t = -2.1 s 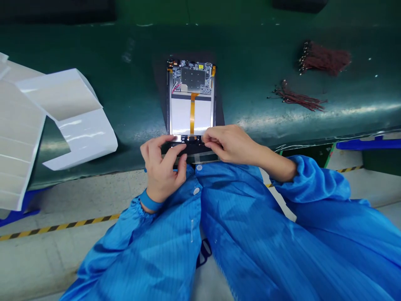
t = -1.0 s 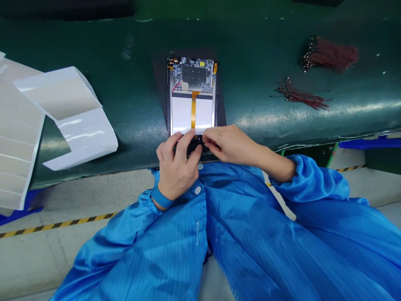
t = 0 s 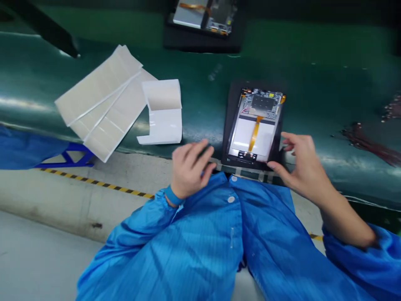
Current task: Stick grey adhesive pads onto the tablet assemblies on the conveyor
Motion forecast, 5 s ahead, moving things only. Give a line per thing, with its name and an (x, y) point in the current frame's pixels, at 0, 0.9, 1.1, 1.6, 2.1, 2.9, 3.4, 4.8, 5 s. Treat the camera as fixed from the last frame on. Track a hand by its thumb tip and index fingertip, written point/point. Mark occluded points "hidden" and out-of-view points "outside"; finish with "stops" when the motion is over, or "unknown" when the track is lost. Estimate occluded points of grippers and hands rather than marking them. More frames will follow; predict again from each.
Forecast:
white backing sheet with grey pads: (164, 112) (163, 140) (175, 145) (189, 154) (194, 156) (174, 117) (158, 101) stops
grey adhesive pad strip: hidden hidden (178, 124) (189, 134) (188, 136) (240, 122) (242, 156) (239, 154) (238, 154)
left hand: (210, 162)/(209, 145) (153, 124)/(123, 89) (158, 122)/(151, 117) (180, 139)/(174, 146) (186, 141)/(179, 148) (172, 99)/(164, 96) unknown
right hand: (267, 164)/(276, 135) (168, 112)/(159, 106) (188, 127)/(186, 117) (216, 133)/(211, 135) (218, 134)/(208, 135) (267, 127)/(261, 133) (250, 155)/(249, 159) stops

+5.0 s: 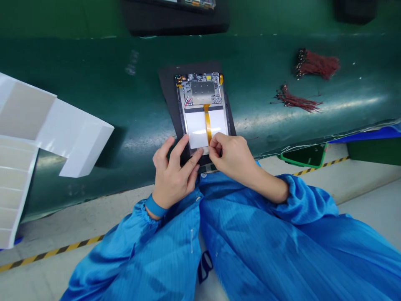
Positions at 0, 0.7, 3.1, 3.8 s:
open tablet assembly on black foam: (202, 113) (202, 113) (276, 51) outside
open tablet assembly on black foam: (179, 4) (179, 4) outside (194, 117)
grey adhesive pad strip: (203, 151) (207, 151) (238, 81) outside
left hand: (195, 167)/(203, 150) (198, 168)/(205, 149) outside unknown
right hand: (212, 149)/(213, 153) (222, 155)/(211, 150) (332, 38)/(308, 19) (281, 99)/(277, 99)

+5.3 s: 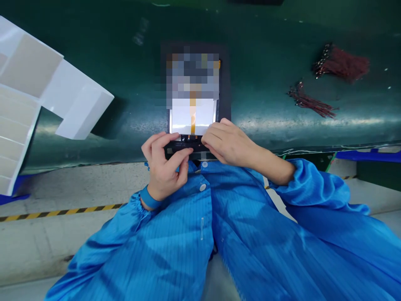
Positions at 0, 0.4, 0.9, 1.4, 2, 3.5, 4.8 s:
white backing sheet with grey pads: (58, 84) (58, 84) (58, 84) (58, 84) (69, 157) (57, 93) (15, 76)
left hand: (184, 158)/(191, 151) (187, 154)/(200, 147) (192, 156)/(202, 149) (9, 71)/outside unknown
right hand: (206, 143)/(205, 145) (205, 143)/(205, 145) (217, 139)/(217, 140) (208, 120)/(206, 117) unknown

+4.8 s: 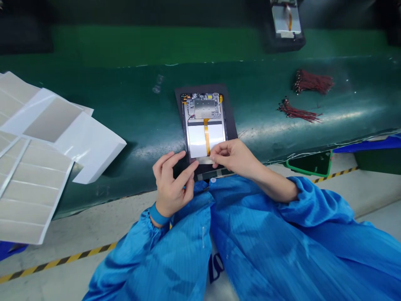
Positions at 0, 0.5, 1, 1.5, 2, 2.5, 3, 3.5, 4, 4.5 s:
left hand: (189, 173)/(198, 164) (190, 173)/(199, 163) (190, 173)/(200, 161) (189, 172)/(196, 158) (197, 179)/(190, 156) (183, 169)/(180, 157) (192, 172)/(200, 162) stops
right hand: (209, 158)/(211, 163) (209, 161)/(211, 164) (210, 159)/(212, 165) (210, 160)/(213, 164) (210, 166)/(207, 173) (211, 160)/(213, 164) stops

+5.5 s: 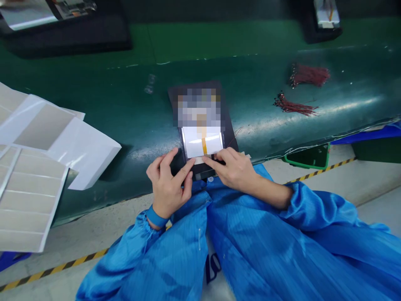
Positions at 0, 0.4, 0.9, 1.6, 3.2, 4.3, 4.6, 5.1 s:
open tablet assembly on black foam: (50, 12) (50, 12) (50, 12) (50, 12) (119, 16) (210, 116) stops
grey adhesive pad strip: (199, 161) (199, 160) (194, 160) (242, 26) stops
left hand: (191, 173)/(195, 159) (193, 170)/(197, 158) (200, 175)/(204, 157) (198, 174)/(187, 155) (112, 27)/(104, 32) unknown
right hand: (213, 165)/(203, 157) (220, 165)/(210, 156) (219, 170)/(208, 159) (226, 169)/(221, 158) (180, 8)/(180, 5) (284, 92)/(274, 93) (277, 101)/(271, 102) (263, 121)/(259, 125)

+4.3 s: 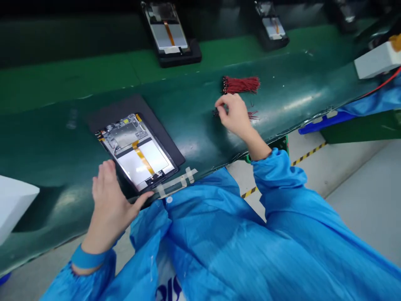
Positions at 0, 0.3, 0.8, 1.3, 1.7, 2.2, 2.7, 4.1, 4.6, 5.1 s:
right hand: (215, 108)/(209, 109) (215, 115)/(213, 116) (192, 141)/(193, 143) (161, 169)/(168, 168) (164, 163)/(169, 165) (164, 166)/(168, 169) (164, 168)/(169, 170) (162, 173)/(164, 176) (167, 168)/(169, 172) (166, 169)/(169, 172)

